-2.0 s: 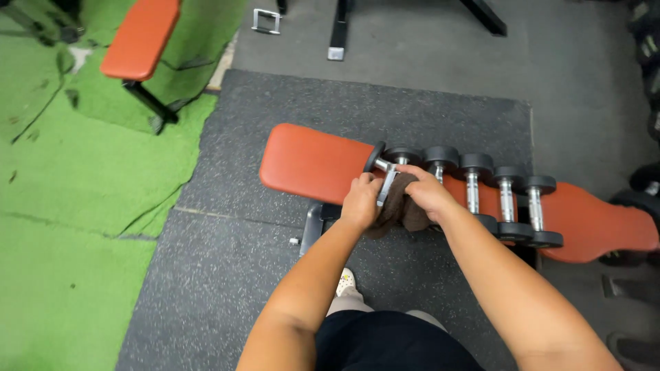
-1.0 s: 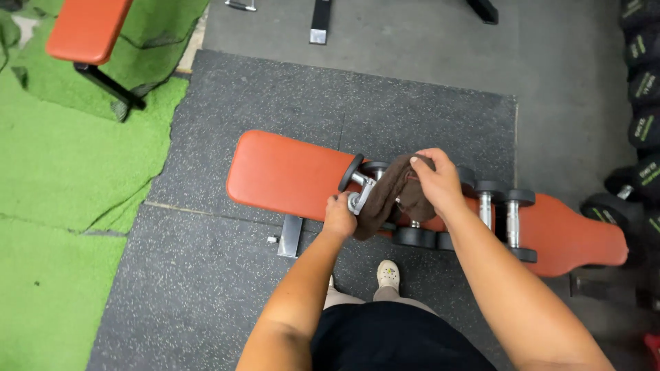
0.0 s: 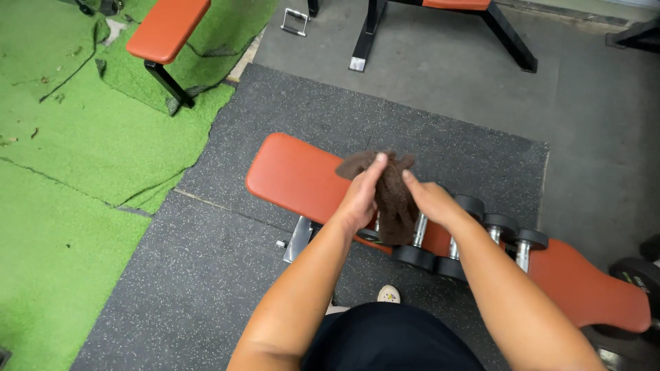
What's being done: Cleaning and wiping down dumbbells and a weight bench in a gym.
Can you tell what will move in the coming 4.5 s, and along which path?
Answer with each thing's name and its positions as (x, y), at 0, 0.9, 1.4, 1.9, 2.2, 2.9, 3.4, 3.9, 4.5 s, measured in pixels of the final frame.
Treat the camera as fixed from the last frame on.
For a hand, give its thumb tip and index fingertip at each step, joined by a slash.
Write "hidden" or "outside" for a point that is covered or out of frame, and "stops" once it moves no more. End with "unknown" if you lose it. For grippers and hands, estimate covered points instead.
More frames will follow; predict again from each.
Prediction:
brown cloth: (392, 196) (319, 174) (322, 164) (295, 150) (267, 200) (261, 222) (301, 133) (279, 141) (276, 174)
left hand: (378, 158)/(397, 165) (259, 161)/(263, 159) (251, 147)/(258, 157) (252, 179)/(251, 176) (234, 162)/(231, 172) (246, 169)/(243, 174) (248, 143)/(246, 150) (240, 132)/(238, 130) (222, 180)/(223, 178)
right hand: (408, 173)/(407, 191) (352, 152)/(347, 146) (362, 122)/(366, 110) (336, 174)/(334, 170) (321, 176)/(320, 175) (320, 204)/(316, 206) (318, 185)/(325, 175) (325, 175)/(329, 169) (313, 217)/(315, 209)

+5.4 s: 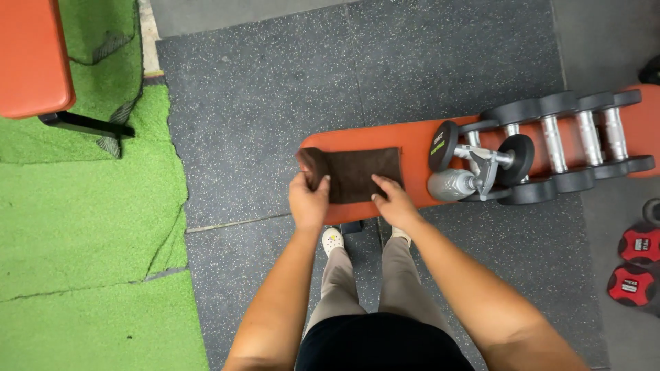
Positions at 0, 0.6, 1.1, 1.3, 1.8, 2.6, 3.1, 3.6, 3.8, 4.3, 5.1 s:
brown cloth: (353, 173) (371, 170) (377, 190) (414, 190) (577, 172) (530, 174) (516, 127) (430, 130) (392, 154) (404, 164) (441, 139)
black 2.5 kg dumbbell: (481, 155) (481, 155) (481, 155) (481, 155) (465, 151) (451, 155) (447, 132) (380, 143) (349, 160) (358, 169) (355, 168)
left hand: (328, 179)/(316, 181) (340, 197)/(332, 184) (368, 177)/(366, 176) (412, 174)/(409, 169) (550, 147)/(525, 130) (515, 143)/(503, 134) (472, 111)/(465, 100) (381, 135)/(360, 112) (347, 157)/(329, 130) (359, 170)/(338, 139) (351, 177)/(316, 164)
right hand: (374, 197)/(374, 175) (338, 181)/(367, 155) (388, 194)/(382, 177) (414, 199)/(419, 176) (594, 170)/(575, 160) (543, 169)/(523, 165) (536, 120)/(516, 116) (438, 120)/(420, 113) (402, 144)/(386, 134) (412, 157)/(400, 145) (448, 129)/(433, 122)

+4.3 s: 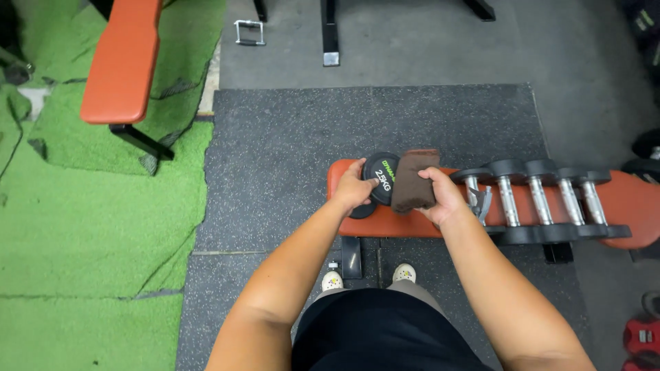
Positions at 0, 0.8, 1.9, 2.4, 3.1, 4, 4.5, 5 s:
brown cloth: (415, 180) (445, 164) (497, 193) (414, 159) (392, 162) stops
grey spray bottle: (480, 206) (480, 206) (476, 211) (447, 236) (436, 243) (440, 241) stops
black 2.5 kg dumbbell: (375, 185) (374, 184) (393, 186) stops
left hand: (378, 180)/(363, 158) (370, 186)/(342, 174) (474, 220)/(465, 186) (440, 211)/(409, 193) (430, 202)/(415, 210) (431, 197)/(408, 203) (435, 195)/(409, 204) (430, 194)/(413, 198)
right hand: (422, 173)/(412, 167) (451, 155)/(439, 152) (499, 183)/(492, 179) (416, 158)/(411, 137) (396, 167)/(394, 135) stops

